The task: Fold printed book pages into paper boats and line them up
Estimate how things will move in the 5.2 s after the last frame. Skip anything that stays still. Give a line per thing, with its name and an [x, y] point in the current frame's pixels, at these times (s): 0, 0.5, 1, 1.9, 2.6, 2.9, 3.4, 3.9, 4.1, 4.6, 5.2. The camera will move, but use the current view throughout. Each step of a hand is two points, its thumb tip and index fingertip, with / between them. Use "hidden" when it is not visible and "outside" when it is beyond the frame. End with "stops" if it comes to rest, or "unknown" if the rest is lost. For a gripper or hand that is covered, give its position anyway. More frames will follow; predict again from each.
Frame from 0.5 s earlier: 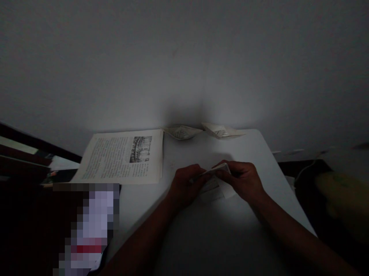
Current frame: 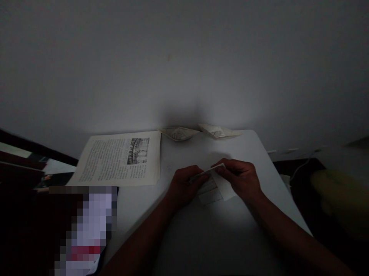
folded printed book page: [214, 186] [216, 186] [212, 187] [213, 166] [208, 158] [209, 157] [204, 157] [205, 158] [205, 160] [202, 179] [201, 166]
left hand: [208, 175]/[204, 184] [209, 176]/[204, 184] [207, 175]/[201, 183] [198, 174]/[199, 166] [193, 164]/[194, 163] [191, 163]/[193, 166] [188, 160]/[189, 163] [190, 162]/[190, 172] [192, 165]/[188, 176] [198, 169]/[196, 173] [192, 161]/[192, 166]
right hand: [216, 170]/[217, 172] [217, 168]/[216, 168] [217, 166]/[216, 167] [229, 160]/[231, 155] [226, 163]/[225, 160] [225, 161]/[224, 162] [221, 162]/[221, 165] [221, 162]/[224, 166] [223, 161]/[226, 166] [216, 174]/[221, 174] [206, 169]/[206, 172]

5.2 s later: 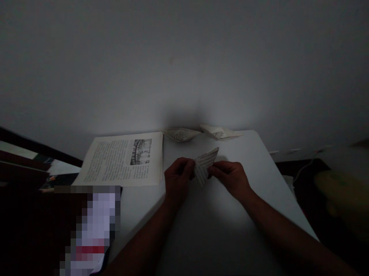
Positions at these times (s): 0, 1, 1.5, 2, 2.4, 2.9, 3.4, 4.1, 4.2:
folded printed book page: [204, 166] [209, 170] [211, 170] [208, 171] [211, 173] [209, 170] [205, 166] [201, 163] [201, 163]
left hand: [194, 161]/[194, 166] [195, 165]/[197, 168] [199, 166]/[197, 172] [196, 162]/[195, 173] [202, 167]/[199, 179] [200, 165]/[196, 183] [196, 162]/[194, 180] [194, 159]/[192, 175] [193, 159]/[192, 176]
right hand: [209, 169]/[208, 172] [213, 172]/[213, 172] [214, 171]/[216, 173] [214, 169]/[215, 179] [215, 170]/[220, 182] [215, 171]/[217, 182] [213, 173]/[218, 190] [210, 181]/[214, 195] [209, 180]/[214, 194]

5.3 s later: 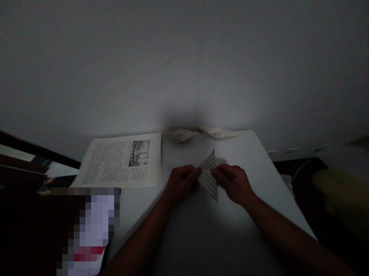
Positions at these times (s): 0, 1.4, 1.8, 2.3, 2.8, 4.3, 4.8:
folded printed book page: [208, 175] [205, 193] [203, 194] [202, 192] [204, 197] [197, 190] [201, 168]
left hand: [202, 168]/[198, 183] [207, 176]/[205, 178] [203, 170]/[201, 176] [202, 169]/[199, 176] [201, 168]/[203, 174] [202, 173]/[200, 176] [193, 164]/[191, 156]
right hand: [213, 171]/[212, 181] [206, 185]/[217, 195] [204, 185]/[214, 193] [204, 186]/[216, 193] [205, 189]/[217, 195] [213, 175]/[214, 173] [217, 170]/[218, 168]

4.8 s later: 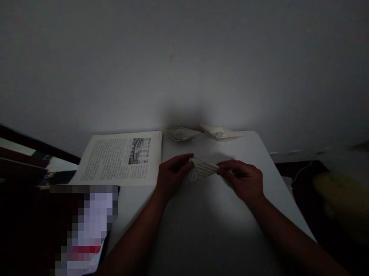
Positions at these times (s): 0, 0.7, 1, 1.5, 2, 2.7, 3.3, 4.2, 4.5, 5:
folded printed book page: [201, 169] [197, 173] [198, 176] [200, 190] [203, 197] [201, 202] [201, 199] [200, 197] [197, 192] [200, 196]
left hand: [193, 164]/[192, 157] [189, 164]/[189, 162] [191, 165]/[187, 160] [203, 177]/[201, 173] [208, 179]/[208, 187] [210, 181]/[209, 189] [208, 178]/[208, 185] [206, 176]/[206, 184] [201, 170]/[200, 178] [201, 170]/[195, 183]
right hand: [217, 172]/[219, 170] [215, 174]/[218, 175] [217, 171]/[220, 172] [216, 178]/[225, 177] [217, 173]/[213, 180] [210, 180]/[219, 192] [208, 180]/[213, 194] [205, 184]/[211, 191] [202, 188]/[207, 196] [203, 190]/[216, 198]

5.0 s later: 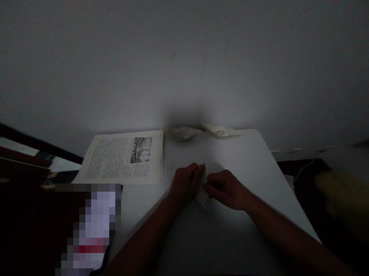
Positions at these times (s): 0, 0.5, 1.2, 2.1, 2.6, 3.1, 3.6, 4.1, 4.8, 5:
folded printed book page: [202, 193] [188, 175] [188, 173] [192, 167] [196, 169] [198, 173] [209, 170] [219, 169] [212, 173] [211, 173]
left hand: [203, 168]/[197, 181] [177, 158]/[179, 174] [175, 159]/[185, 169] [195, 166]/[194, 161] [193, 165]/[194, 160] [192, 162]/[195, 156] [198, 169]/[198, 154] [211, 176]/[213, 164] [212, 179]/[209, 168] [213, 181]/[210, 167]
right hand: [205, 187]/[218, 196] [201, 189]/[207, 200] [200, 187]/[202, 185] [204, 177]/[204, 170] [208, 174]/[204, 169] [208, 179]/[201, 179] [211, 173]/[206, 185] [227, 174]/[207, 180] [227, 183]/[199, 181] [226, 183]/[201, 184]

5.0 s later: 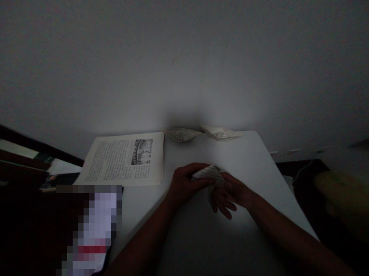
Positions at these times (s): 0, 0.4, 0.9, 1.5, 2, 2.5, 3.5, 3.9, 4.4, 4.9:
folded printed book page: [211, 174] [208, 174] [196, 164] [196, 167] [195, 166] [196, 168] [202, 169] [201, 173] [202, 164] [202, 170]
left hand: [213, 181]/[210, 168] [214, 182]/[210, 171] [205, 168]/[199, 165] [205, 171]/[201, 166] [204, 169]/[200, 165] [208, 174]/[201, 168] [207, 171]/[203, 168] [204, 167]/[203, 171] [211, 175]/[209, 178] [212, 178]/[209, 183]
right hand: [226, 183]/[201, 185] [220, 187]/[197, 184] [211, 173]/[209, 167] [211, 168]/[208, 174] [214, 167]/[209, 174] [209, 173]/[211, 183] [214, 169]/[214, 179] [211, 171]/[213, 181] [215, 169]/[215, 178] [212, 173]/[213, 182]

